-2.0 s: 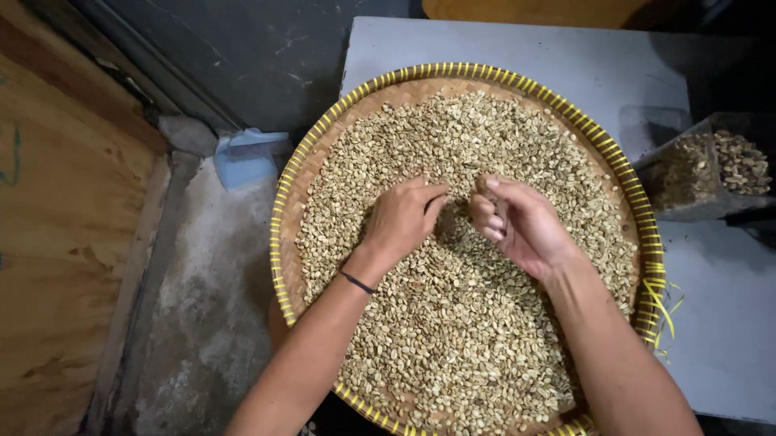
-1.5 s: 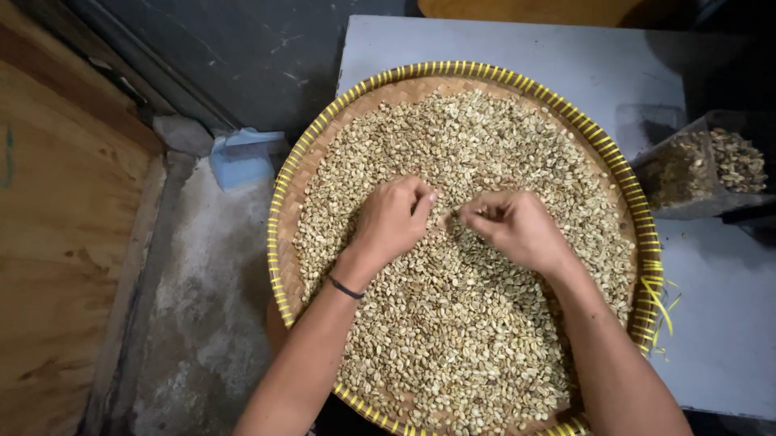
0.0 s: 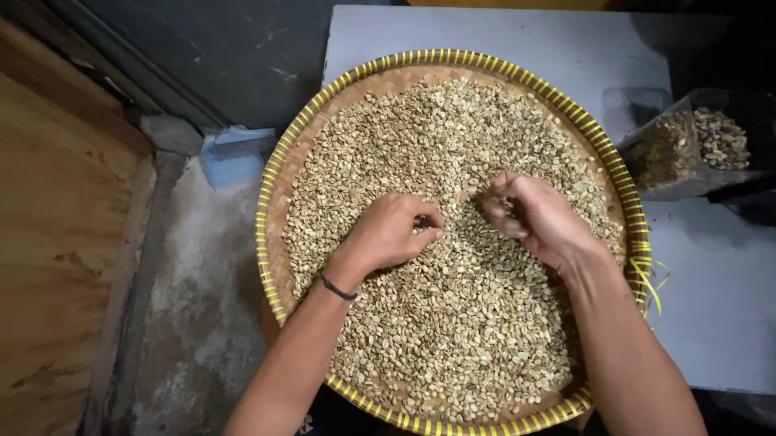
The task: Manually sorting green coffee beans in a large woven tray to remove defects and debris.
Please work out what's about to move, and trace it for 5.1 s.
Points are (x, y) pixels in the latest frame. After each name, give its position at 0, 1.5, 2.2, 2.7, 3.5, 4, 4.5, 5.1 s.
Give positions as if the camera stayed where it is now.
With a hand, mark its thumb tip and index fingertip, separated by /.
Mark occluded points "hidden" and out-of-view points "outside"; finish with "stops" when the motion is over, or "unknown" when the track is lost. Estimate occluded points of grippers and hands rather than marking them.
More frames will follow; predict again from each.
handful of dark defective coffee beans: (421, 223) hidden (390, 202) (393, 205) (401, 216) hidden hidden hidden
left hand: (431, 235)/(439, 233) (426, 229)/(436, 232) (408, 201)/(409, 215) (413, 210)/(413, 228) (413, 219)/(413, 218) (427, 258)/(439, 251) (442, 267)/(454, 259) (434, 217)/(441, 226)
right hand: (497, 195)/(488, 194) (462, 228)/(452, 221) (438, 245)/(430, 236) (457, 239)/(452, 233) (456, 258)/(449, 253) (466, 230)/(461, 237) (475, 211)/(478, 203) (488, 212)/(494, 231)

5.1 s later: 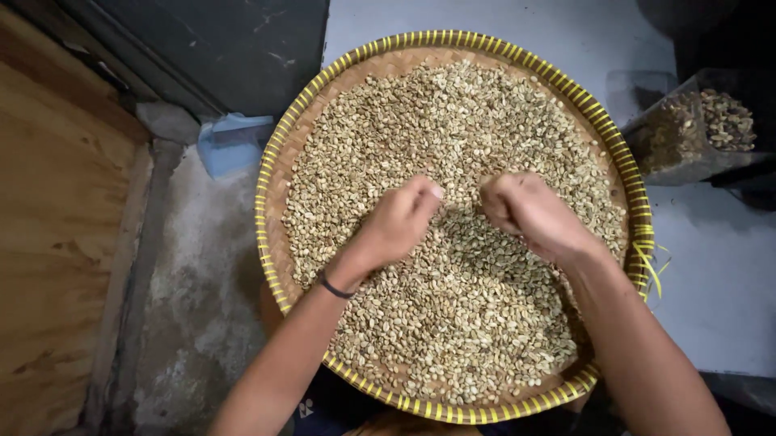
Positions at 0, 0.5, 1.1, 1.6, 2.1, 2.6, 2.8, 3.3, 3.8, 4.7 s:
handful of dark defective coffee beans: hidden hidden hidden (409, 225) (411, 222) (413, 220) (419, 221) (428, 225) (436, 230) (431, 217)
left hand: (433, 198)/(440, 208) (446, 231)/(446, 247) (444, 244)/(444, 250) (426, 189)/(422, 205) (452, 232)/(458, 231) (425, 193)/(430, 204) (434, 197)/(432, 214) (464, 244)/(468, 242) (452, 235)/(452, 240) (430, 178)/(444, 194)
right hand: (488, 193)/(494, 212) (480, 247)/(477, 238) (479, 259)/(472, 250) (504, 230)/(493, 231) (491, 235)/(487, 240) (475, 251)/(481, 242) (471, 251)/(479, 236) (521, 207)/(513, 211) (496, 253)/(488, 246) (464, 211)/(453, 218)

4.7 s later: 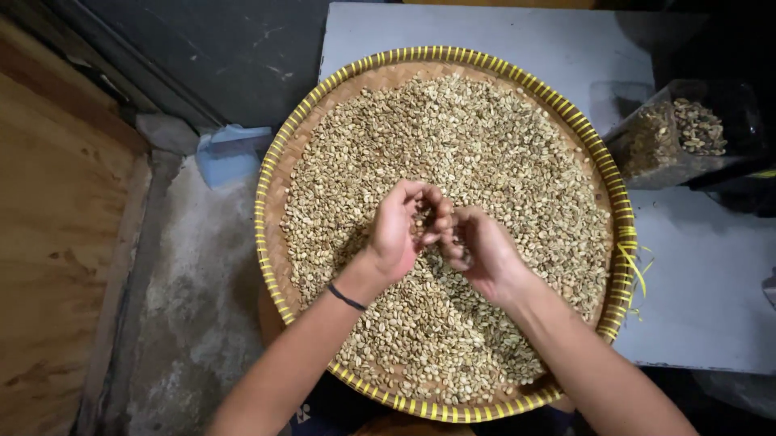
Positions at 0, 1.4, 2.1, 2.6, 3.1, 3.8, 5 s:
left hand: (422, 181)/(436, 196) (418, 323)/(401, 269) (437, 281)/(429, 229) (420, 209)/(394, 173) (408, 186)/(393, 162) (402, 206)/(422, 201) (422, 183)/(424, 195)
right hand: (455, 212)/(445, 220) (573, 102)/(557, 138) (567, 164)/(537, 138) (411, 231)/(439, 182) (392, 311)/(398, 242) (465, 234)/(463, 227) (458, 249)/(457, 240)

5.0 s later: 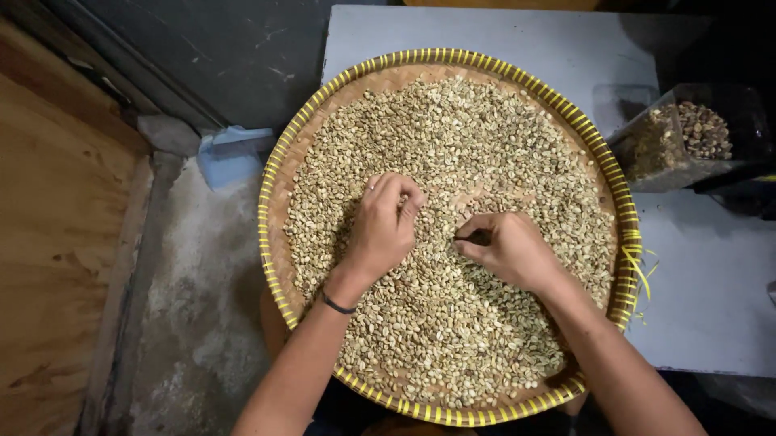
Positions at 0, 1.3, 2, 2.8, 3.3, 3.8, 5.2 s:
small bunch of defective coffee beans: hidden (412, 238) (394, 216) (398, 228) (368, 209) (385, 235) hidden
left hand: (422, 189)/(424, 201) (421, 245)/(434, 241) (394, 188)/(407, 200) (409, 233)/(411, 230) (372, 185)/(380, 195) (402, 245)/(408, 241) (398, 244)/(399, 252)
right hand: (458, 254)/(457, 245) (469, 234)/(467, 233) (472, 246)/(467, 248) (454, 221)/(449, 214) (419, 223)/(418, 220) (453, 215)/(446, 211) (460, 235)/(445, 240)

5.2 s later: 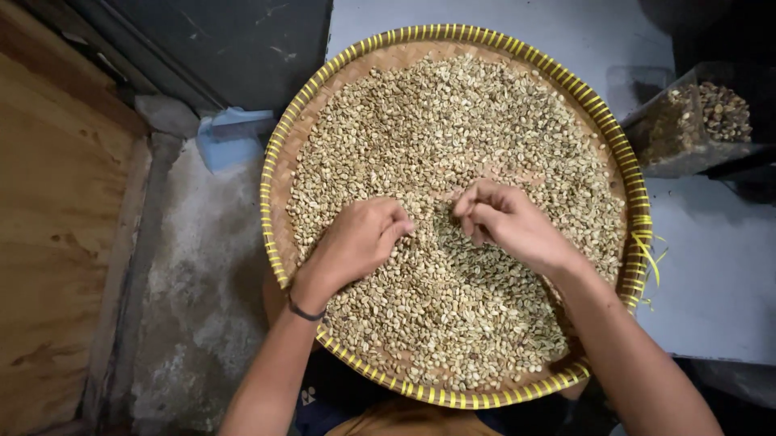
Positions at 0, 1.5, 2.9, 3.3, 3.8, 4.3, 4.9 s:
small bunch of defective coffee beans: hidden hidden (407, 240) (399, 231) (388, 218) hidden hidden
left hand: (405, 224)/(406, 233) (404, 203)/(412, 216) (418, 243)/(424, 238) (418, 230)/(417, 233) (410, 220)/(417, 230) (422, 245)/(423, 243) (421, 241)/(417, 238)
right hand: (469, 215)/(454, 220) (455, 235)/(452, 233) (495, 213)/(489, 205) (452, 209)/(442, 202) (471, 199)/(463, 201) (498, 194)/(472, 195) (484, 242)/(476, 245)

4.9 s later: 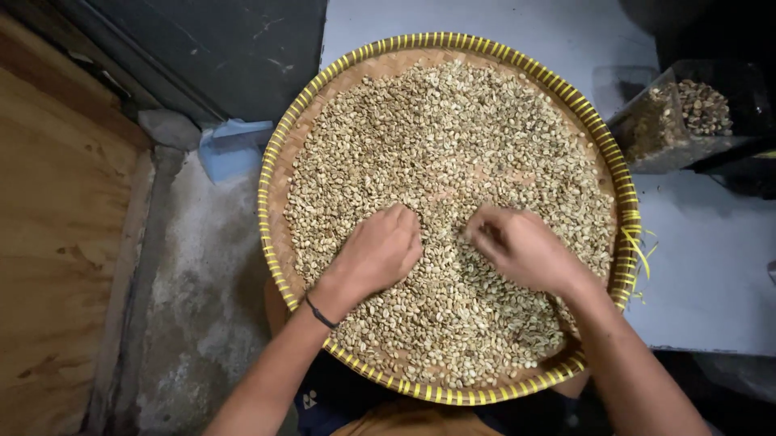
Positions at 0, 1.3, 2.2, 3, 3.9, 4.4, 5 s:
small bunch of defective coffee beans: hidden (441, 239) hidden hidden (421, 224) (421, 214) hidden
left hand: (414, 241)/(411, 238) (449, 246)/(455, 238) (428, 221)/(430, 218) (450, 228)/(444, 231) (428, 230)/(444, 223) (437, 217)/(443, 208) (443, 220)/(447, 233)
right hand: (475, 240)/(468, 243) (499, 220)/(485, 223) (506, 221)/(487, 226) (515, 217)/(509, 216) (477, 244)/(471, 245) (501, 256)/(487, 277) (507, 161)/(486, 151)

